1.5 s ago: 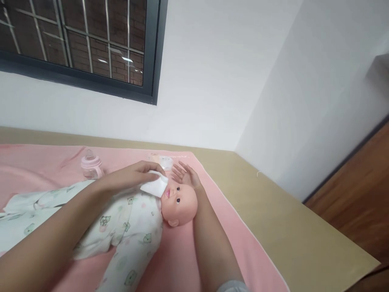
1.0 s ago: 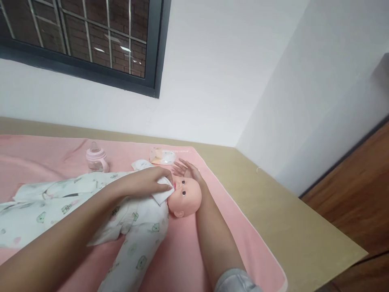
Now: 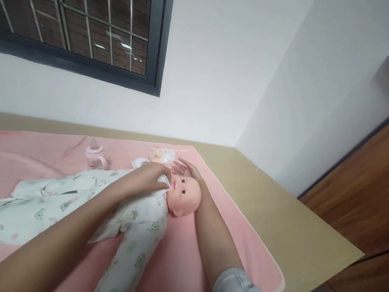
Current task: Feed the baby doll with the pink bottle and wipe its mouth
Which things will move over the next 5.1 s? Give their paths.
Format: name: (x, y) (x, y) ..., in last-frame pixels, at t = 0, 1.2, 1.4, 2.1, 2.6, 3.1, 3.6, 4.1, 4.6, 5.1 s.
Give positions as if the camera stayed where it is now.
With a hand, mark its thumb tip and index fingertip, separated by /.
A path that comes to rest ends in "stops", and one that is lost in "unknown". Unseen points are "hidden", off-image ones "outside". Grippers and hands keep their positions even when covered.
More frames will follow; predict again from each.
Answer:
left hand: (167, 186)/(168, 187) (168, 177)/(169, 182) (169, 175)/(171, 181) (172, 181)/(176, 187) (173, 178)/(176, 184) (172, 177)/(175, 182) (168, 184)/(170, 187) (169, 183)/(169, 185) (168, 179)/(169, 181) (170, 176)/(171, 178)

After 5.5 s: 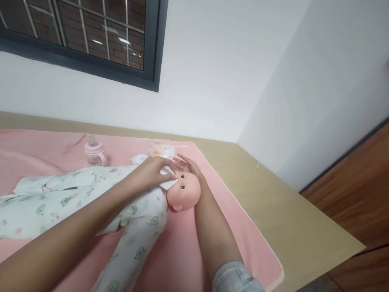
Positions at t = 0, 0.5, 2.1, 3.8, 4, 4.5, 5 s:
white folded tissue: (168, 178) (168, 178) (170, 141) (167, 158) stops
pink baby bottle: (95, 152) (95, 152) (95, 152) (96, 152) (98, 143) (141, 145) (146, 149)
clear bottle cap: hidden hidden hidden (194, 163) (195, 162) (186, 126) (157, 133)
left hand: (176, 177)/(174, 177) (175, 175)/(174, 175) (122, 129)/(119, 123) (100, 155)/(98, 149) (106, 144)/(100, 137) (143, 153)/(144, 130) (152, 156)/(148, 126)
right hand: (182, 157)/(178, 155) (182, 157)/(178, 156) (185, 146)/(179, 145) (191, 161)/(194, 159) (192, 164)/(196, 158) (179, 126)/(188, 115) (136, 146)/(151, 117)

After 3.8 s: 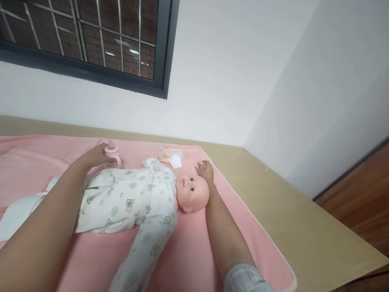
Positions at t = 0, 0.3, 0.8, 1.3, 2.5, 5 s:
pink baby bottle: (112, 155) (115, 147) (154, 149) (159, 153) (202, 162) (201, 163)
clear bottle cap: (201, 167) (202, 166) (195, 131) (169, 138) (206, 151) (206, 152)
left hand: (116, 158)/(114, 153) (122, 148)/(116, 142) (156, 157)/(157, 136) (165, 160)/(161, 132) unknown
right hand: (199, 165)/(201, 163) (200, 167)/(203, 162) (190, 132)/(198, 121) (153, 151)/(165, 124) (198, 158)/(212, 146) unknown

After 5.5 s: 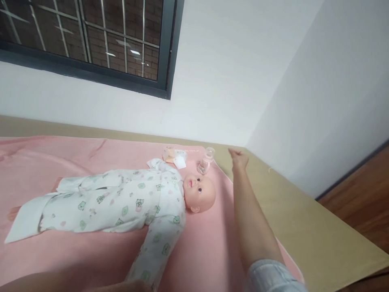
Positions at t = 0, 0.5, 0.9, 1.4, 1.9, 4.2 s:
pink baby bottle: (205, 163) (205, 163) (205, 162) (208, 158) (176, 146) (123, 158)
clear bottle cap: (210, 152) (210, 152) (209, 152) (212, 148) (188, 131) (203, 167)
right hand: (229, 147)/(231, 152) (223, 156)/(217, 155) (202, 158)/(212, 144) (206, 154)/(216, 141) (172, 144)/(193, 117) (200, 169)/(205, 162)

